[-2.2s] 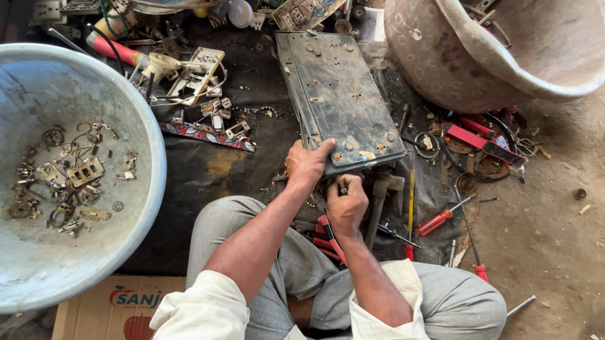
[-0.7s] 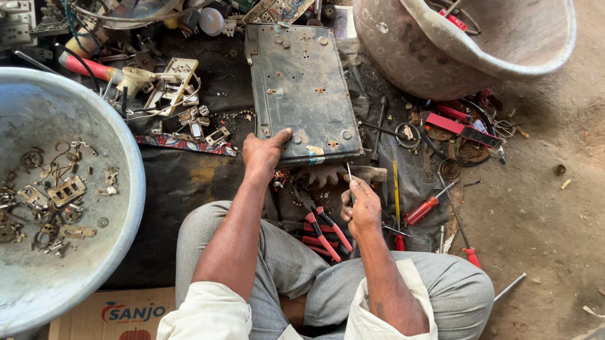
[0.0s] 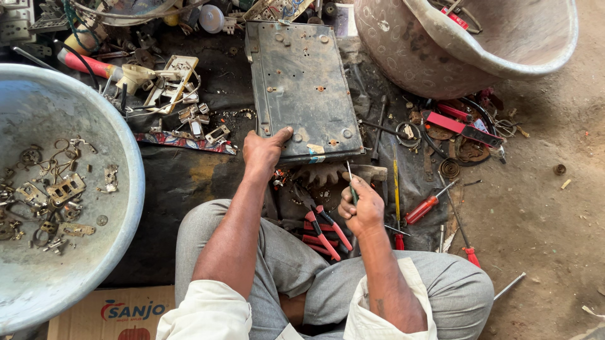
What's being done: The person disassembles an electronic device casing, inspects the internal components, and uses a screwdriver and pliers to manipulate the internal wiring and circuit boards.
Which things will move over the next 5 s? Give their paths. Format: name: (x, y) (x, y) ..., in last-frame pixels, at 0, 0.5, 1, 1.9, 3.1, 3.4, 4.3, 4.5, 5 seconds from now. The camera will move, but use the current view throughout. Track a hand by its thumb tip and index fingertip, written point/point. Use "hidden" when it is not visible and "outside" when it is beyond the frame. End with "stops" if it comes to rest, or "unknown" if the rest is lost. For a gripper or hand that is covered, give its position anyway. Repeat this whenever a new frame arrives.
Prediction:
small green-handled screwdriver: (352, 184) (351, 182) (352, 179) (351, 181) (354, 161) stops
right hand: (357, 179)/(346, 174) (352, 177)/(349, 179) (345, 177)/(357, 180) (346, 181)/(347, 179) (345, 156)/(349, 158) (345, 156)/(345, 162) (346, 155)/(344, 160) (346, 155)/(348, 155) (344, 161)/(344, 164)

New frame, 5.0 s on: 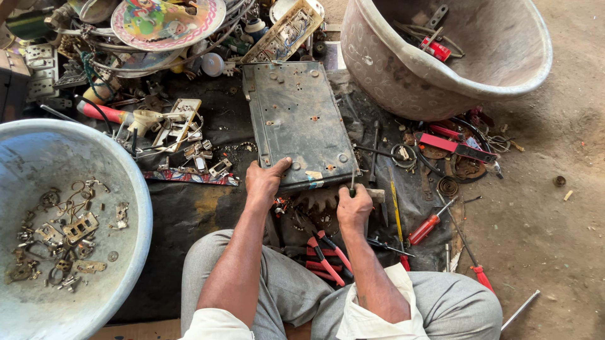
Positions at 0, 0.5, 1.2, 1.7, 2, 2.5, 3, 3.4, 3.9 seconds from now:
dark grey metal device casing with circuit board: (298, 124) (302, 125) (305, 130) (291, 134) (291, 132) (289, 118) (294, 119) (298, 130) (296, 128)
small green-handled screwdriver: (353, 185) (364, 185) (332, 192) (341, 197) (315, 179) (328, 163) (333, 162) (372, 182) (351, 192)
left hand: (289, 161)/(270, 166) (270, 151)/(275, 165) (298, 172)/(294, 171) (285, 158)/(281, 165) (282, 156)/(280, 157) (323, 172)/(299, 142) (327, 177)/(307, 144) (307, 187)/(279, 142) (308, 194)/(310, 168)
right hand: (344, 185)/(345, 188) (358, 183)/(365, 176) (332, 202)/(331, 183) (337, 211)/(343, 186) (316, 205)/(321, 168) (328, 171)/(335, 163) (335, 172)/(344, 158) (362, 184)/(360, 180) (346, 190)/(357, 181)

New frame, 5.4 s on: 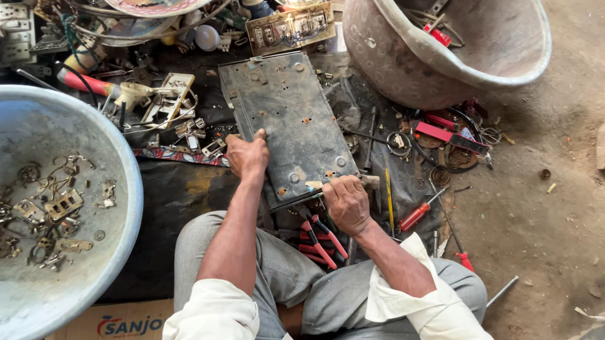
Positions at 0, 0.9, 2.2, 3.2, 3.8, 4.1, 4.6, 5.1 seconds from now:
dark grey metal device casing with circuit board: (286, 127) (292, 122) (323, 92) (312, 98) (317, 93) (317, 92) (314, 91) (312, 88)
left hand: (264, 132)/(241, 142) (279, 164)/(264, 171) (260, 83)/(265, 83) (231, 110)/(216, 76) (234, 104)/(239, 90) (237, 94)/(243, 91) (249, 115)/(234, 87) (235, 110)/(232, 83)
right hand: (327, 191)/(325, 186) (323, 193)/(323, 181) (279, 95)/(275, 86) (265, 111)/(274, 97) (279, 115)/(291, 104) (281, 118)/(294, 106) (281, 116)/(293, 104) (266, 113)/(292, 98)

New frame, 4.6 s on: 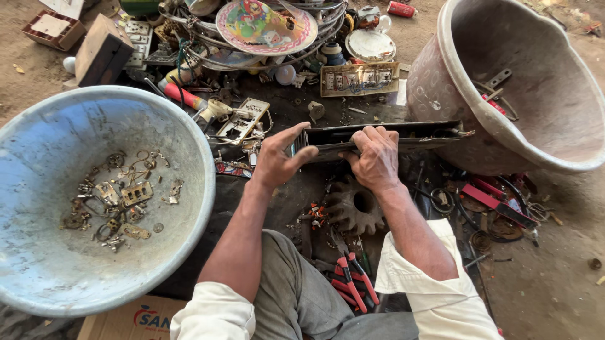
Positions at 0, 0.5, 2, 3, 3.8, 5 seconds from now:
left hand: (315, 149)/(307, 122) (301, 141)/(308, 119) (323, 156)/(302, 121) (322, 172)/(318, 141) (372, 144)/(371, 124) (366, 124)/(360, 122)
right hand: (341, 154)/(355, 146) (329, 150)/(355, 141) (361, 251)/(366, 247) (328, 179)/(332, 177) (301, 185)/(306, 173) (347, 200)/(355, 180)

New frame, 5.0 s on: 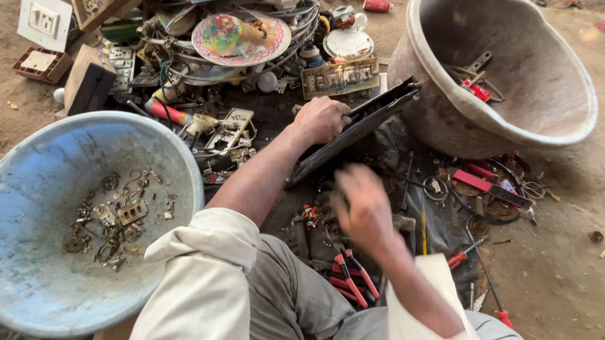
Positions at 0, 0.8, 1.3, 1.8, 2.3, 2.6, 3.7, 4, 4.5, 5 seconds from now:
dark grey metal device casing with circuit board: (357, 130) (356, 119) (381, 136) (386, 161) (367, 176) (369, 181) (388, 213) (390, 213) (397, 216) (387, 228)
dusty metal casing cover: hidden hidden (339, 124) (338, 120) (309, 107) (312, 114) (305, 167) (306, 150) stops
disc drive mechanism with white gears: hidden hidden hidden hidden (291, 151) (291, 151) (291, 151) (325, 191) (323, 211) (304, 191)
left hand: (348, 121)/(343, 119) (338, 112)/(329, 111) (322, 120)/(330, 121) (331, 90)/(328, 97) (290, 64)/(272, 70) (285, 80)/(270, 94) (263, 146)/(252, 159) (312, 178)/(283, 162) (306, 205)/(302, 197) (285, 171)/(263, 153)
right hand: (335, 198)/(341, 177) (299, 164)/(307, 142) (309, 184)/(317, 168) (315, 209)/(321, 205) (350, 245)/(342, 234) (343, 215)/(365, 204) (407, 224)/(419, 222) (407, 225)/(424, 225) (399, 233)/(415, 235) (380, 247)/(398, 252)

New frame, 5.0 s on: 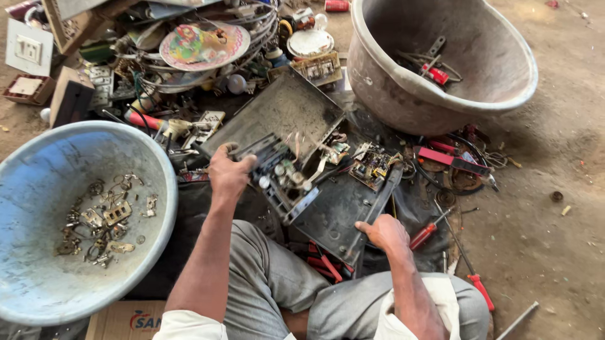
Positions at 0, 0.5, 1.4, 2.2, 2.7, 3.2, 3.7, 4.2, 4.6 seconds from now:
dark grey metal device casing with circuit board: (350, 198) (345, 198) (345, 198) (345, 198) (345, 198) (354, 189) (364, 196) (352, 176) (358, 185)
disc drive mechanism with white gears: (279, 178) (292, 168) (276, 162) (287, 179) (280, 167) (280, 167) (298, 167) (295, 163) (326, 183)
left hand: (257, 159)/(236, 145) (278, 168)/(241, 144) (258, 158)/(242, 143) (267, 163)/(267, 156) (338, 197)/(337, 180) (367, 215)/(357, 178) (359, 210)/(360, 183) (361, 231)/(364, 210) (340, 228)/(344, 215)
right hand: (357, 225)/(376, 229) (384, 209)/(395, 218) (395, 231)/(406, 225) (346, 133)/(341, 136) (334, 138)/(331, 143) (293, 162)/(299, 160) (318, 169)/(329, 161) (304, 167)/(319, 136) (354, 178)/(362, 160)

